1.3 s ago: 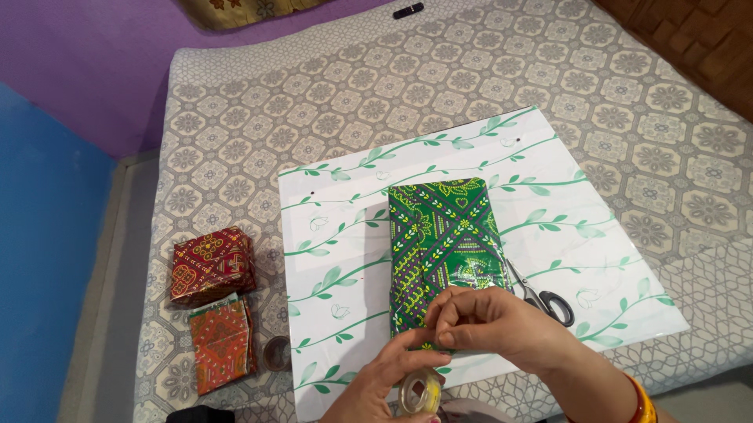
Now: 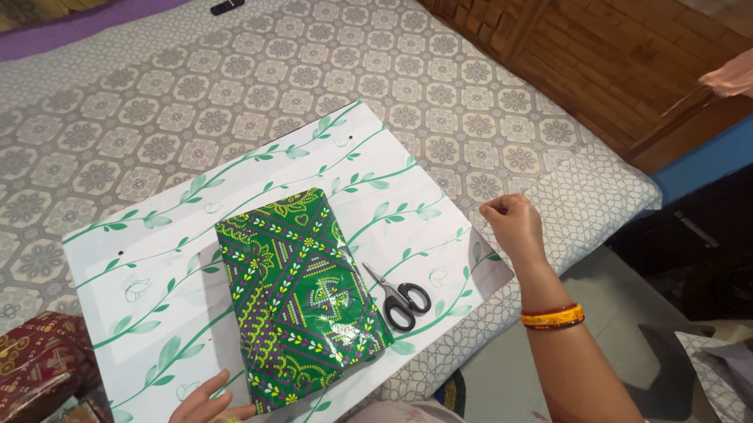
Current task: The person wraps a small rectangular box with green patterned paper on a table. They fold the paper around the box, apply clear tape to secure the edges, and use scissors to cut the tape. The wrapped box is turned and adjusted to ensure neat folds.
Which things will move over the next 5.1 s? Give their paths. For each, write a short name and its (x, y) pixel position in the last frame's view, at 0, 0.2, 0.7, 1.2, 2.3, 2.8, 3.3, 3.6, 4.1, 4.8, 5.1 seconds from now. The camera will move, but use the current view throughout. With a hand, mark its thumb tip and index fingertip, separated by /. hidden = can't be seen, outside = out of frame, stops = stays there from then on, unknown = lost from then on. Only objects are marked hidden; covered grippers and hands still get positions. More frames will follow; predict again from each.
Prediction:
box wrapped in green patterned paper: (301, 300) (301, 300) (301, 300) (301, 300) (301, 300) (309, 302) (293, 304) (297, 305) (284, 302) (290, 312) (285, 302)
clear tape roll with yellowish core: (228, 419) (226, 422) outside (180, 414) outside stops
left hand: (220, 404)/(234, 377) (219, 407)/(229, 380) (219, 420)/(225, 391) (226, 394)/(212, 366) (167, 356)/(201, 328) (196, 333)/(226, 302) (202, 353)/(200, 326) (201, 346)/(199, 319) (263, 382)/(195, 340) (273, 363)/(244, 339) (263, 366)/(249, 352)
right hand: (483, 208)/(488, 210) (478, 212)/(483, 212) (474, 217)/(477, 216) (465, 224)/(473, 201) (367, 275)/(364, 257) (370, 252)/(355, 246) (378, 252)/(352, 259) (370, 279)/(355, 248) (361, 308)/(353, 267) (353, 325)/(333, 292) (346, 329)/(328, 306)

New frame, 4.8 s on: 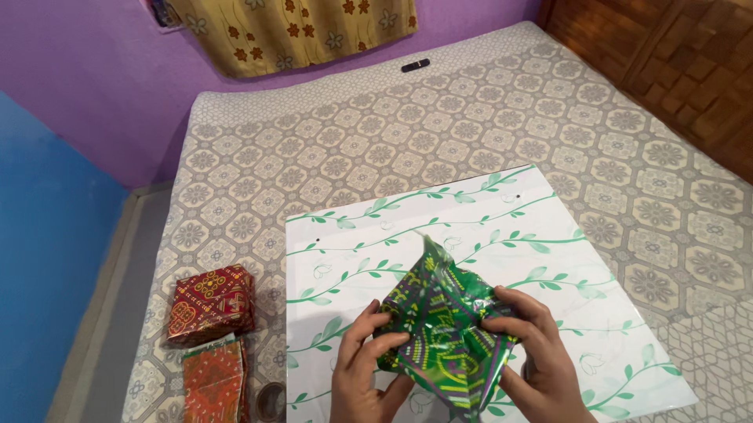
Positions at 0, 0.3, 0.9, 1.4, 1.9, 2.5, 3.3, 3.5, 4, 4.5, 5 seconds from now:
left hand: (416, 368)/(402, 337) (410, 367)/(406, 349) (378, 346)/(386, 326) (381, 282)/(403, 251) (482, 255)/(475, 257) (322, 352)/(320, 327) (414, 364)/(393, 340) (404, 357)/(393, 345) (401, 369)/(406, 343) (407, 349)/(400, 338) (405, 348)/(402, 336)
right hand: (497, 365)/(488, 326) (493, 366)/(482, 337) (495, 376)/(480, 354) (547, 385)/(516, 299) (512, 390)/(516, 299) (504, 384)/(510, 311) (492, 369)/(487, 326) (490, 347)/(484, 330) (478, 358)/(470, 333) (475, 342)/(479, 330) (461, 355)/(460, 337)

